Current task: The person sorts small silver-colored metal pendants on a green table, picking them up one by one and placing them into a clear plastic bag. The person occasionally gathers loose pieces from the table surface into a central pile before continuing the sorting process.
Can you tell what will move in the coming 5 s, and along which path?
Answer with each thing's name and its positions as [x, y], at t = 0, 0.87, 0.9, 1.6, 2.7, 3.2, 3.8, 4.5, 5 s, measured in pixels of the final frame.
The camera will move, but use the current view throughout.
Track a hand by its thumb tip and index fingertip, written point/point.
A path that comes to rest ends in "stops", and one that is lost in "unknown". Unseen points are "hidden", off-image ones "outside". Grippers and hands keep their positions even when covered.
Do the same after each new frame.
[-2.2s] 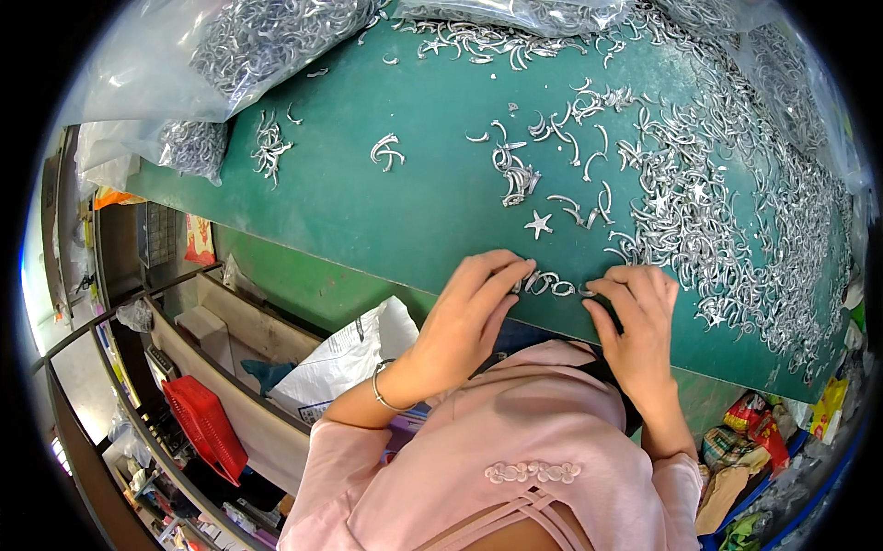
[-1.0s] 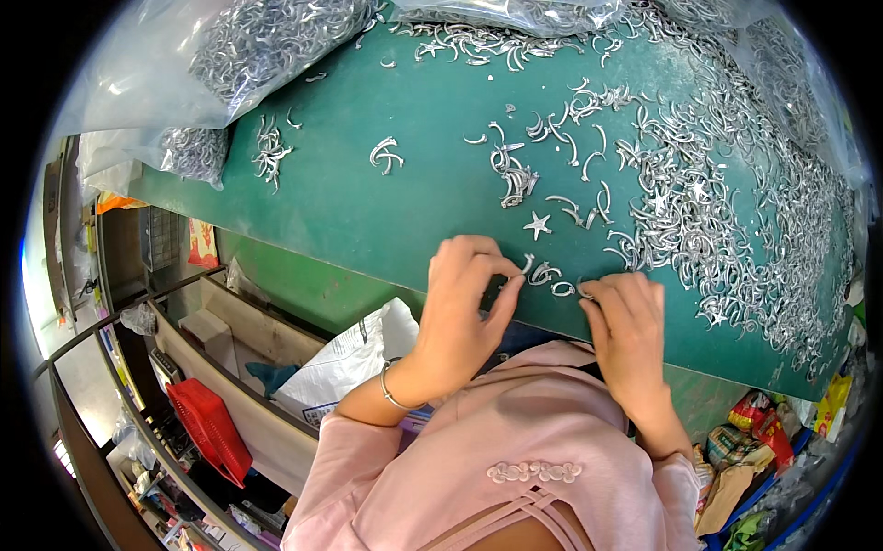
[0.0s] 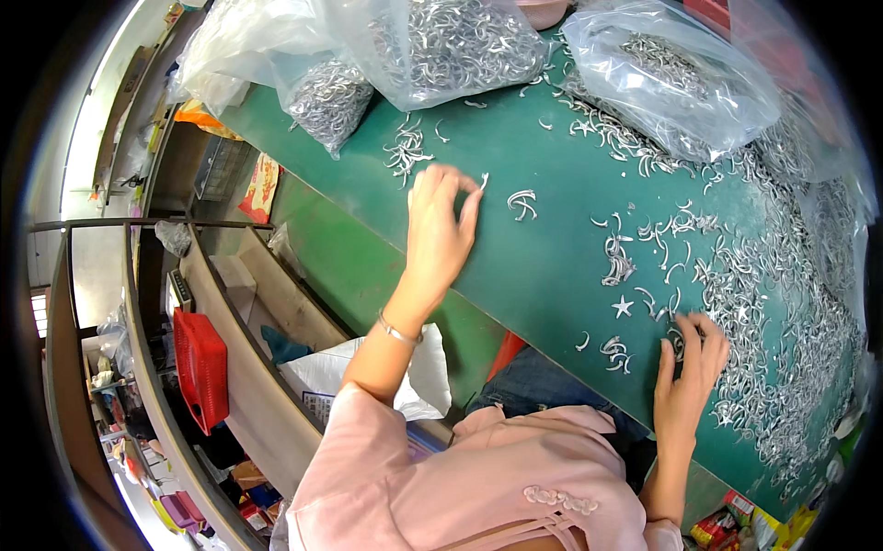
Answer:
small curved silver pendant: [484, 180] [515, 146] stops
small curved silver pendant: hidden hidden hidden hidden [581, 289] [574, 284] [574, 318] [516, 140] [519, 141]
left hand: [475, 195]/[469, 190] [593, 316]/[619, 291] [596, 315]/[622, 289] [585, 274]/[617, 259] [568, 304]/[582, 284] [564, 299]/[575, 281] [564, 325]/[568, 313] [511, 145]/[509, 134] [585, 247]/[604, 225]
right hand: [670, 346]/[682, 320] [663, 343]/[675, 312] [667, 335]/[680, 303] [671, 319]/[679, 299] [618, 310]/[623, 293] [605, 294]/[608, 288] [631, 353]/[634, 339] [644, 334]/[649, 314] [651, 301]/[648, 277]

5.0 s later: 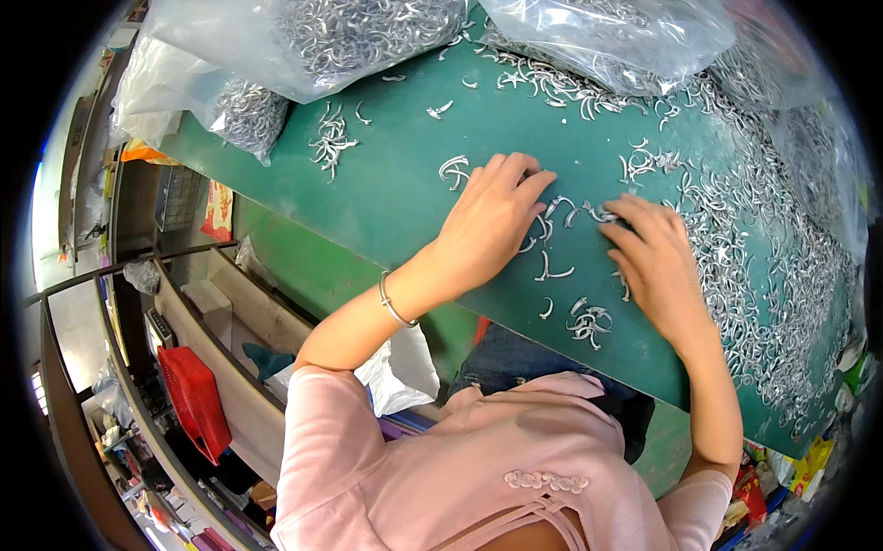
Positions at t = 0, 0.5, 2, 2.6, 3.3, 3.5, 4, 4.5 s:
small bunch of silver pendants: hidden hidden hidden hidden hidden hidden [589, 313] [568, 301]
left hand: [536, 207]/[552, 179] [543, 215]/[554, 194] [579, 305]/[602, 295] [595, 273]/[604, 259] [588, 314]/[609, 299] [588, 312]/[606, 301] [595, 271]/[626, 284] [560, 254]/[600, 268]
right hand: [619, 253]/[611, 229] [593, 238]/[591, 214] [642, 259]/[644, 249] [638, 262]/[641, 243] [627, 335]/[633, 315] [615, 333]/[623, 312] [608, 317]/[613, 307] [614, 317]/[617, 298]

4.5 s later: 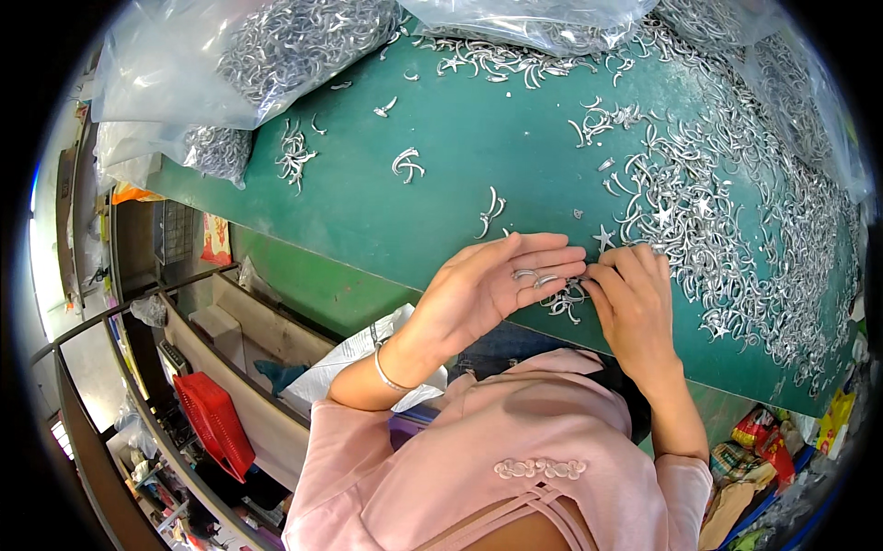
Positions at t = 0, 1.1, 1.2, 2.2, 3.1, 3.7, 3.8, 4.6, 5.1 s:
small bunch of silver pendants: [534, 277] [478, 249] [454, 237] [385, 188] [479, 285] [521, 336] hidden hidden hidden
left hand: [515, 229]/[565, 238] [462, 235]/[501, 229] [441, 217]/[474, 205] [385, 191]/[391, 157] [491, 288]/[508, 277] [517, 313]/[549, 305] [511, 310]/[537, 301] [465, 272]/[477, 239] [482, 239]/[471, 232]
right hand: [593, 288]/[592, 268] [597, 276]/[605, 270] [585, 284]/[592, 278] [601, 283]/[600, 273] [571, 316]/[571, 306] [543, 332]/[543, 320] [554, 321]/[555, 303] [560, 280]/[559, 263] [532, 226]/[528, 215]

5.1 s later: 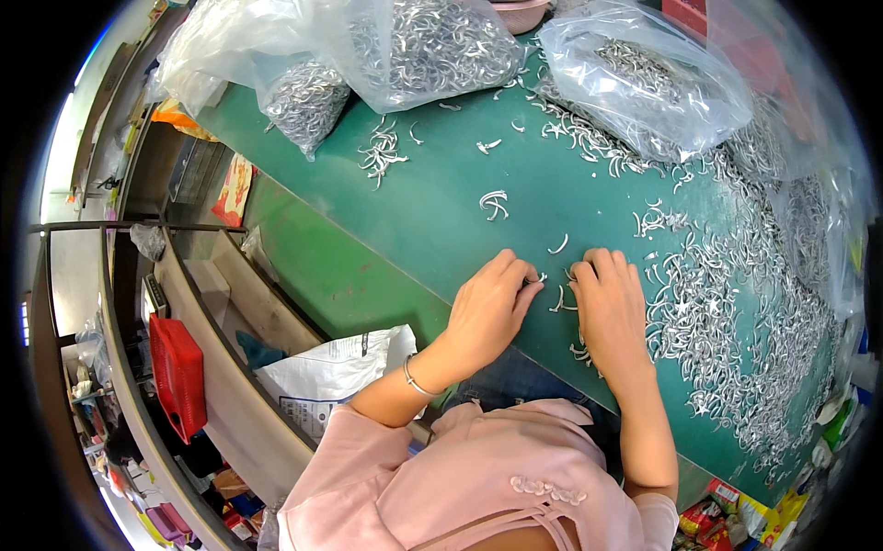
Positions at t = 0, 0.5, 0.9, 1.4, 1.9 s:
thin curved silver pendant: [570, 275] [530, 163] [532, 192] [531, 180] hidden
left hand: [535, 287]/[529, 278] [480, 158]/[472, 154] [491, 170]/[486, 164] [493, 153]/[488, 144] [471, 198]/[467, 195]
right hand: [579, 287]/[579, 277] [538, 171]/[544, 166] [540, 199]/[545, 195] [540, 188]/[543, 184] [517, 169]/[514, 156]

